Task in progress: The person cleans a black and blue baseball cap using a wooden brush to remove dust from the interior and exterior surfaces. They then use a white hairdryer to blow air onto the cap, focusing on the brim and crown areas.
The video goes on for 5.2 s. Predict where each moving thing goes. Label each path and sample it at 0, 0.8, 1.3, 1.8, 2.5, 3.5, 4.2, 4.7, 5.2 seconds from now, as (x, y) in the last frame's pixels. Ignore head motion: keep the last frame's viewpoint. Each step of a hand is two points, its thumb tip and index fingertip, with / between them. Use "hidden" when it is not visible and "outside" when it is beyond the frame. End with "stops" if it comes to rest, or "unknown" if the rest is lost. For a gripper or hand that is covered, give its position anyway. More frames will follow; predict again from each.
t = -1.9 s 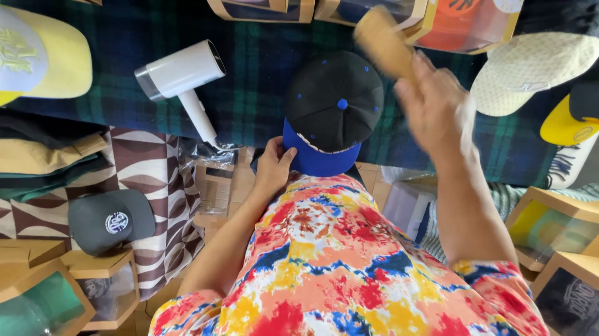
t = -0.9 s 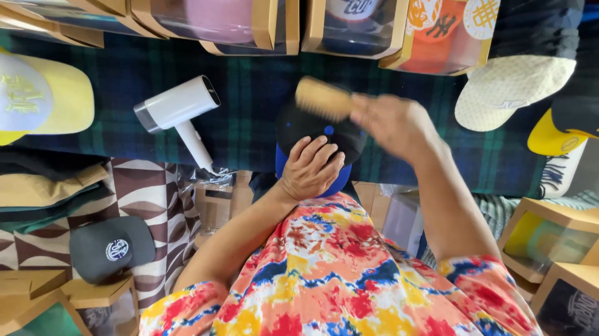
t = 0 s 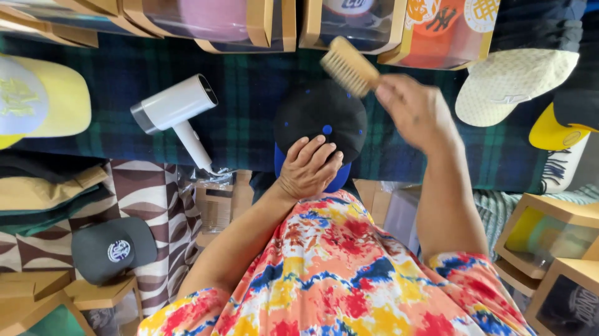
wooden brush: (352, 67) (364, 81) (352, 98) (379, 107) (384, 131) (358, 91) (333, 67) (290, 86) (304, 124)
left hand: (336, 165)/(342, 155) (337, 165)/(344, 154) (339, 164)/(343, 154) (338, 163)/(342, 152) (276, 167)/(270, 159) (343, 89)/(321, 93) (315, 70)/(300, 79) (271, 112)/(266, 101) (292, 159)/(289, 134)
right hand: (375, 90)/(374, 83) (384, 105)/(386, 98) (372, 127)/(376, 113) (388, 131)/(378, 135) (384, 157)/(375, 160) (317, 165)/(318, 160) (315, 166)/(316, 161) (350, 124)/(351, 127) (352, 97)/(349, 81)

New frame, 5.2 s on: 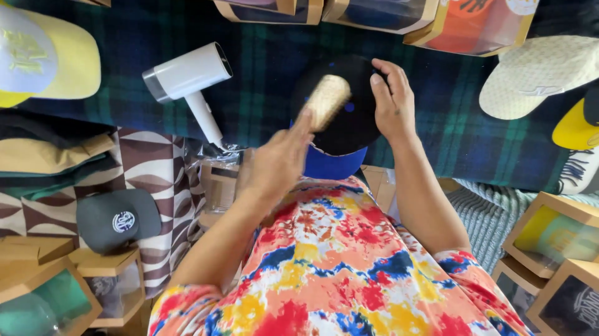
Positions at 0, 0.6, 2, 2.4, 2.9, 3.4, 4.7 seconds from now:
wooden brush: (325, 103) (302, 121) (348, 120) (311, 86) (371, 48) (389, 89) (321, 140)
left hand: (309, 139)/(309, 112) (291, 161)/(289, 133) (318, 146)/(327, 125) (289, 118)/(288, 93) (335, 48)/(342, 47) (357, 99)/(360, 89) (301, 154)/(288, 133)
right hand: (377, 78)/(374, 62) (357, 64)/(354, 50) (370, 111)/(372, 114) (354, 137)/(355, 126) (351, 138)/(351, 139) (353, 140)/(353, 133) (333, 166)/(350, 171)

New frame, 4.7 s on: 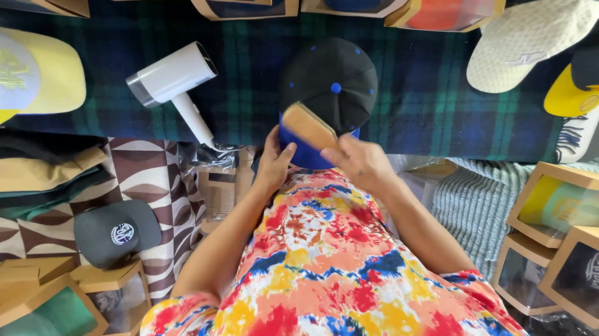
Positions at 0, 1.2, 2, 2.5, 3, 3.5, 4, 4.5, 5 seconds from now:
wooden brush: (310, 128) (321, 112) (320, 52) (353, 67) (387, 94) (318, 136) (288, 138) (360, 159) (335, 165)
left hand: (293, 146)/(278, 126) (289, 141)/(275, 127) (339, 142)/(355, 130) (337, 146)/(357, 131) (343, 143)/(353, 130) (291, 135)/(293, 134) (258, 121)/(292, 138) (291, 129)/(295, 132) (279, 134)/(283, 130)
right hand: (324, 152)/(342, 156) (347, 127)/(360, 117) (347, 57)/(363, 61) (375, 91)/(384, 96) (393, 121)/(385, 133) (338, 162)/(351, 164) (302, 161)/(318, 159) (377, 178)/(386, 173) (356, 179)/(362, 174)

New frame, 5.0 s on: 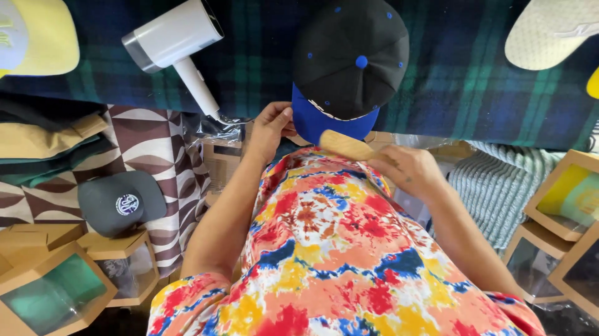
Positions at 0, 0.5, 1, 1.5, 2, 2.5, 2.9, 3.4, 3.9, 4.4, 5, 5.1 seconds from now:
wooden brush: (348, 147) (297, 110) (332, 153) (335, 153) (313, 136) (329, 144) (361, 128) (375, 89) (406, 80) (412, 62) (372, 70) (391, 30)
left hand: (289, 110)/(293, 106) (266, 95)/(291, 106) (295, 107)/(299, 107) (298, 112)/(301, 115) (296, 114)/(299, 118) (295, 113)/(300, 117) (296, 113)/(301, 118) (297, 108)/(283, 93) (348, 116)/(346, 83) stops
right hand: (371, 163)/(376, 158) (318, 139)/(330, 134) (361, 162)/(363, 155) (355, 162)/(359, 151) (342, 148)/(341, 141) (358, 156)/(362, 152) (384, 151)/(390, 147) (387, 121)/(387, 123) (406, 110)/(397, 109) (407, 97)/(403, 90) (390, 109)/(397, 90) (409, 70)/(407, 64)

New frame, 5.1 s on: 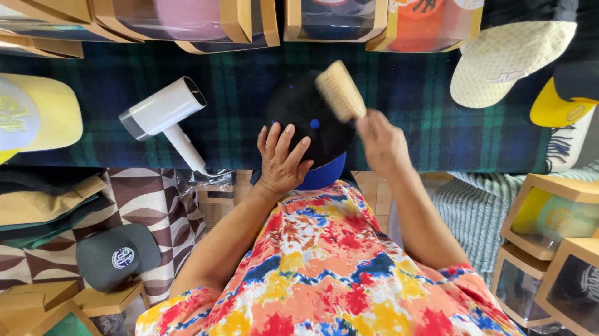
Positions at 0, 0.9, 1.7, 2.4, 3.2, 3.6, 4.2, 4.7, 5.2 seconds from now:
wooden brush: (342, 91) (315, 113) (329, 108) (290, 109) (306, 103) (344, 100) (325, 79) (299, 64) (262, 103)
left hand: (313, 163)/(309, 138) (299, 123)/(292, 108) (309, 126)/(316, 95) (274, 142)/(273, 115) (297, 135)/(291, 104) (301, 112)/(331, 99) (297, 102)/(302, 83) (277, 84)/(281, 63) (254, 135)/(247, 111)
right hand: (361, 122)/(360, 116) (298, 157)/(297, 150) (297, 157)/(298, 153) (295, 158)/(297, 153) (300, 162)/(298, 155) (301, 160)/(298, 155) (313, 157)/(312, 153) (317, 155)/(320, 146) (341, 113)/(349, 90)

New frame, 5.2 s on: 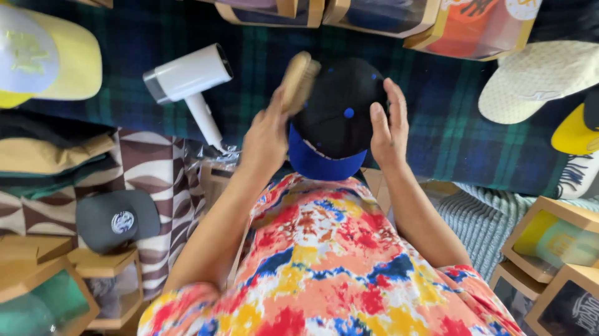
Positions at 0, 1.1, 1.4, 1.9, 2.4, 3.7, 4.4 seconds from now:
wooden brush: (298, 83) (316, 72) (310, 58) (328, 43) (272, 106) (276, 155) (390, 176)
left hand: (284, 114)/(281, 89) (293, 107)/(299, 83) (282, 81)/(290, 59) (303, 54)/(311, 42) (262, 139)/(257, 116) (278, 179)/(285, 169) (293, 134)/(297, 133)
right hand: (377, 105)/(387, 83) (386, 101)/(394, 78) (387, 106)/(393, 84) (401, 105)/(388, 98) (393, 90)/(387, 77) (307, 180)/(300, 161) (403, 199)/(407, 194)

